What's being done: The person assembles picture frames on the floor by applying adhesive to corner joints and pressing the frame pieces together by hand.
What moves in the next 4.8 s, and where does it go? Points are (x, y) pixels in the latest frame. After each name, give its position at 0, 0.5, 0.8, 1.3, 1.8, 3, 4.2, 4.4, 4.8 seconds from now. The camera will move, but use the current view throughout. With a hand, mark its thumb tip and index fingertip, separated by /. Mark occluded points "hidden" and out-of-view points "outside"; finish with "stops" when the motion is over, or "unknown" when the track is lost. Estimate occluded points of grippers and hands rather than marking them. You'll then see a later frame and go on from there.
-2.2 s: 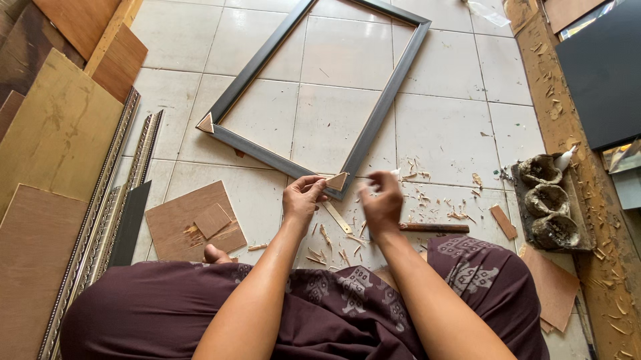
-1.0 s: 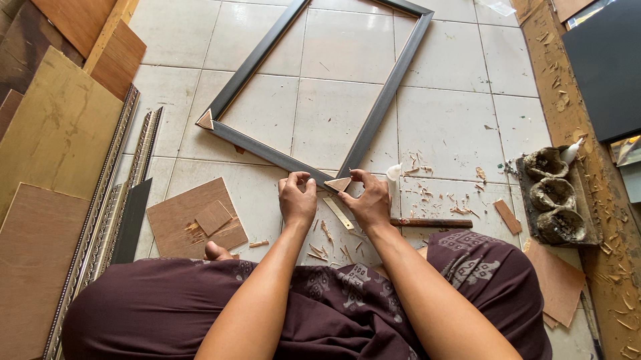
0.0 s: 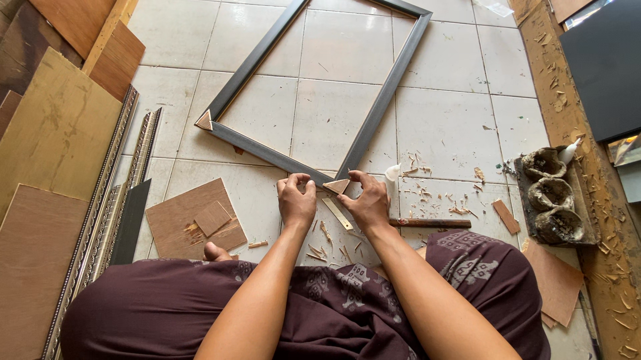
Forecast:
flat metal blade: (337, 213) (337, 213) (337, 213) (337, 213) (337, 213) (337, 213) (337, 213) (333, 214) (360, 231)
left hand: (310, 183)/(307, 180) (327, 200)/(328, 189) (327, 208)/(335, 192) (325, 211)/(333, 189) (326, 212)/(333, 189) (320, 208)/(322, 179) (316, 198)/(313, 197) (303, 180)/(306, 200) (316, 191)/(318, 179)
right hand: (340, 198)/(350, 173) (343, 192)/(350, 173) (342, 190)/(348, 174) (341, 191)/(348, 175) (343, 188)/(347, 177) (348, 193)/(341, 186) (341, 205)/(350, 212) (342, 220)/(340, 208) (349, 209)/(349, 207)

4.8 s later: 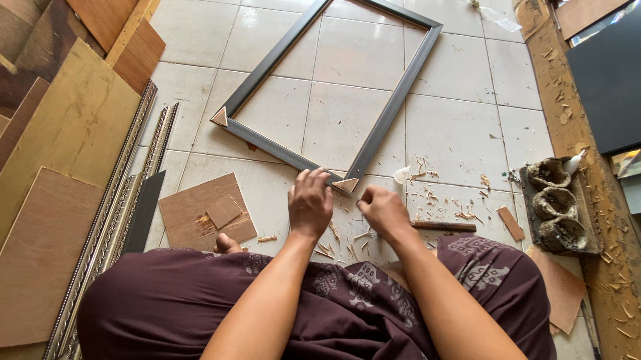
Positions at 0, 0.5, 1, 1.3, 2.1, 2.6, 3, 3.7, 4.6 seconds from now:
flat metal blade: (369, 230) (350, 181) (348, 180) (348, 181) (348, 181) (348, 181) (349, 178) (352, 181) hidden
left hand: (327, 189)/(329, 177) (334, 206)/(341, 187) (339, 211)/(342, 187) (337, 214)/(341, 188) (343, 214)/(341, 188) (344, 214)/(341, 187) (345, 214)/(342, 188) (342, 223)/(341, 188) (344, 220)/(341, 187)
right hand: (358, 208)/(358, 207) (356, 185)/(354, 180) (351, 186)/(348, 178) (355, 191)/(347, 182) (352, 190)/(345, 190) (353, 186)/(352, 178) (352, 188)/(351, 179) (356, 187)/(349, 181) (354, 188)/(348, 190)

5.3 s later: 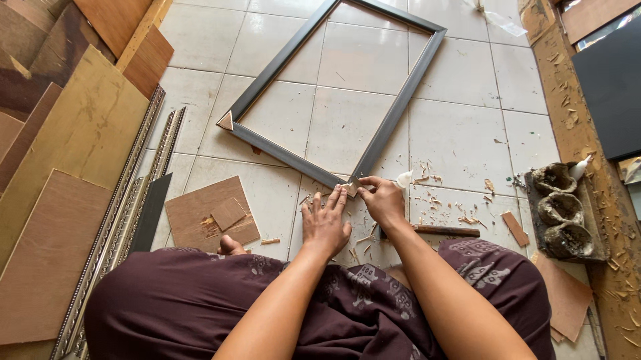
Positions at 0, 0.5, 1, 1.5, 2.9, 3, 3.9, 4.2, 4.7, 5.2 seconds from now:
dark grey picture frame: (337, 91) (337, 91) (337, 91) (342, 85) (405, 133) (394, 134) (304, 86) (310, 86) (307, 90) (307, 90)
flat metal blade: (356, 185) (355, 187) (351, 228) (351, 228) (351, 228) (351, 228) (351, 228) (351, 228) (344, 234) (353, 224)
left hand: (345, 225)/(344, 191) (346, 224)/(344, 191) (346, 201)/(350, 171) (324, 177)/(324, 184) (355, 166)/(352, 153) (348, 158)/(348, 143) (315, 147)/(297, 139) (321, 201)/(326, 193) (312, 225)/(307, 219) (322, 225)/(318, 219)
right hand: (357, 191)/(356, 181) (355, 194)/(353, 185) (363, 204)/(361, 201) (354, 172)/(350, 185) (374, 152)/(366, 158) (365, 151)/(356, 160) (371, 174)/(370, 178) (364, 186)/(370, 184) (358, 230)/(353, 222) (353, 223)/(354, 217)

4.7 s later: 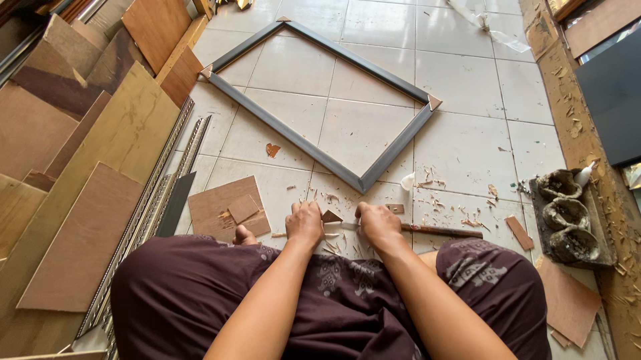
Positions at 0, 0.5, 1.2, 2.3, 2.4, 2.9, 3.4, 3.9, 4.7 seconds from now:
flat metal blade: (348, 226) (353, 212) (336, 211) (349, 212) (344, 214) (331, 212) (330, 211) (331, 222) (333, 219)
left hand: (319, 222)/(315, 216) (328, 219)/(325, 214) (329, 206)/(328, 212) (329, 209)/(333, 219) (328, 212)/(332, 219) (323, 211)/(329, 217) (324, 209)/(330, 216) (330, 214)/(335, 222) (329, 215)/(334, 222)
right hand: (363, 227)/(358, 221) (357, 218)/(359, 213) (349, 220)/(338, 216) (358, 221)/(349, 207) (357, 223)/(345, 212) (350, 218)/(341, 221) stops

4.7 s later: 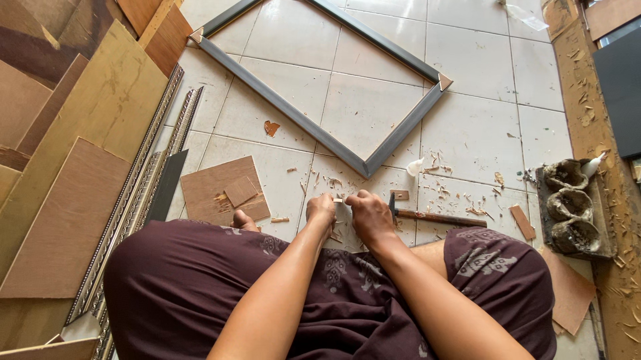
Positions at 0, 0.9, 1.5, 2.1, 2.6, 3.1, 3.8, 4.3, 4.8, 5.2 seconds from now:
flat metal blade: (342, 208) (342, 209) (344, 209) (344, 210) (344, 210) (346, 187) (341, 198) (349, 203) stops
left hand: (331, 200)/(335, 207) (333, 199)/(333, 207) (330, 197)/(331, 206) (333, 198)/(334, 207) (331, 201)/(332, 208) (331, 193)/(340, 203) (332, 196)/(331, 199) (330, 190)/(330, 193) stops
right hand: (357, 204)/(348, 209) (355, 210)/(349, 209) (354, 209)/(349, 208) (359, 203)/(344, 204) (360, 208)/(350, 213) (350, 196)/(348, 189) (352, 208)/(342, 200) (358, 207)/(348, 203) stops

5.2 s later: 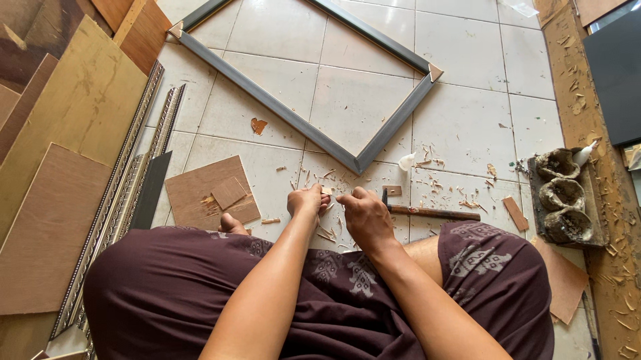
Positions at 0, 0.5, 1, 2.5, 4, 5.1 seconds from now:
right hand: (348, 203)/(340, 206) (348, 202)/(340, 205) (348, 201)/(338, 204) (344, 199)/(336, 201) (344, 200)/(337, 196) (340, 196)/(332, 191)

